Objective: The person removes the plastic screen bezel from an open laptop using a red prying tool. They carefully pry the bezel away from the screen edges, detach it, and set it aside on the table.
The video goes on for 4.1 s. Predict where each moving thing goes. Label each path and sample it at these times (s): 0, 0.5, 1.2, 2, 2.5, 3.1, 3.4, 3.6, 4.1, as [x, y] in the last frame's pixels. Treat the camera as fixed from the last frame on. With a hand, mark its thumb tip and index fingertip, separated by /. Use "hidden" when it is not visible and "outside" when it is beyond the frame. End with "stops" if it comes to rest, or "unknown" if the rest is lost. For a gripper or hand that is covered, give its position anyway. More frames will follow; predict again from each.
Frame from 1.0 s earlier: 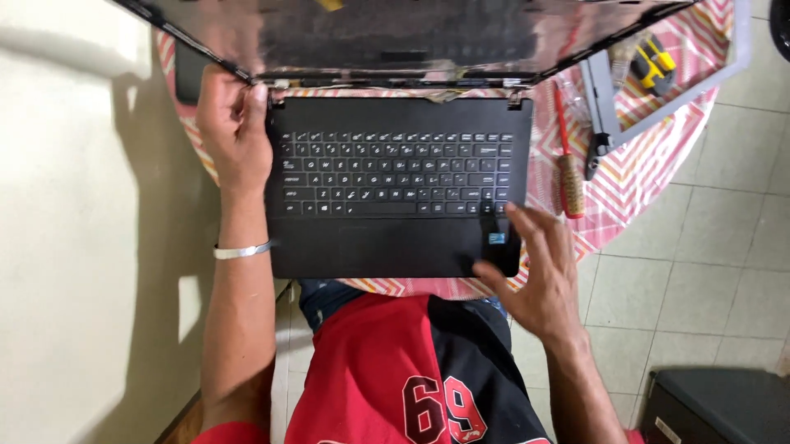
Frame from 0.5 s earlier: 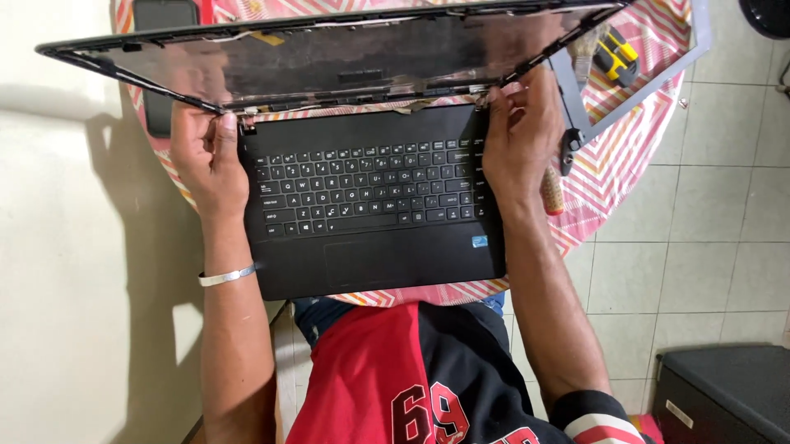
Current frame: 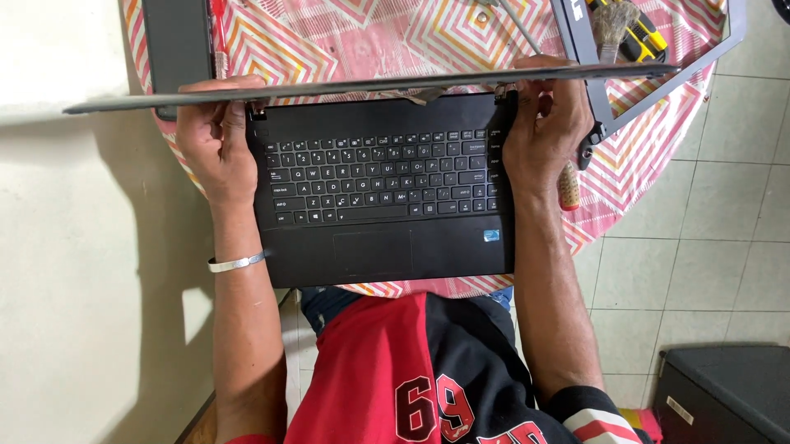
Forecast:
open black laptop: [383, 143] [378, 140] [371, 138] [371, 137] [382, 138] [377, 132] [392, 133] [395, 133] [381, 135]
left hand: [235, 96]/[238, 87] [231, 102]/[232, 105] [222, 105]/[217, 72] [215, 99]/[201, 79] [232, 99]/[209, 81] [240, 100]/[232, 92] [235, 101]/[224, 100] [239, 96]/[232, 94] [226, 107]/[223, 83]
right hand: [535, 87]/[523, 70] [523, 66]/[533, 87] [514, 72]/[540, 35] [518, 76]/[538, 34] [550, 85]/[561, 55] [557, 109]/[560, 92] [544, 127]/[546, 94] [536, 128]/[546, 87] [510, 134]/[519, 83]

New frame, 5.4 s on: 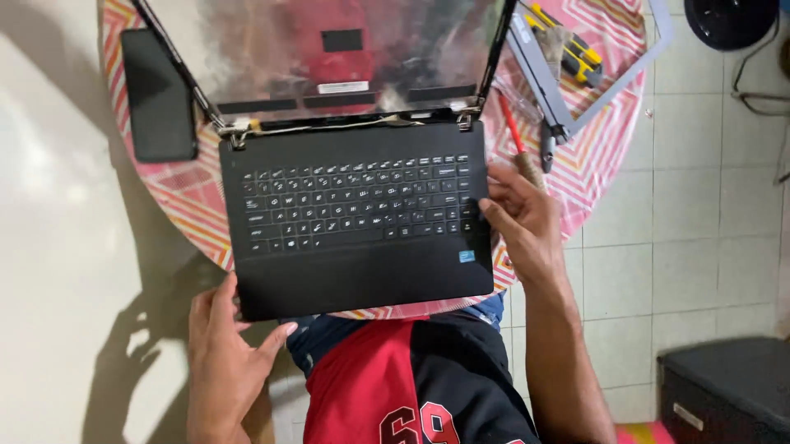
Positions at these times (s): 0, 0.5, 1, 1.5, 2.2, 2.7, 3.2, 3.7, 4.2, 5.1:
open black laptop: [354, 163] [439, 165] [470, 189] [448, 208] [334, 133] [362, 183] [372, 216] [353, 212] stops
black plastic ASUS screen bezel: [520, 39] [520, 39] [520, 39] [520, 39] outside outside [656, 53] [429, 192] [385, 206] [365, 177]
left hand: [288, 323]/[231, 269] [265, 318]/[213, 250] [217, 303]/[179, 242] [194, 320]/[168, 255] [187, 263]/[187, 238] [306, 347]/[252, 301] [310, 369]/[263, 319] [170, 293]/[195, 246] [227, 209]/[227, 201] [255, 181]/[225, 194]
right hand: [480, 201]/[484, 167] [525, 209]/[504, 166] [512, 220]/[523, 199] [501, 216]/[503, 210] [634, 23]/outside [635, 54]/[636, 16] [664, 96]/[666, 75] [498, 189]/[493, 187] [490, 178]/[469, 177] [456, 166]/[469, 143]

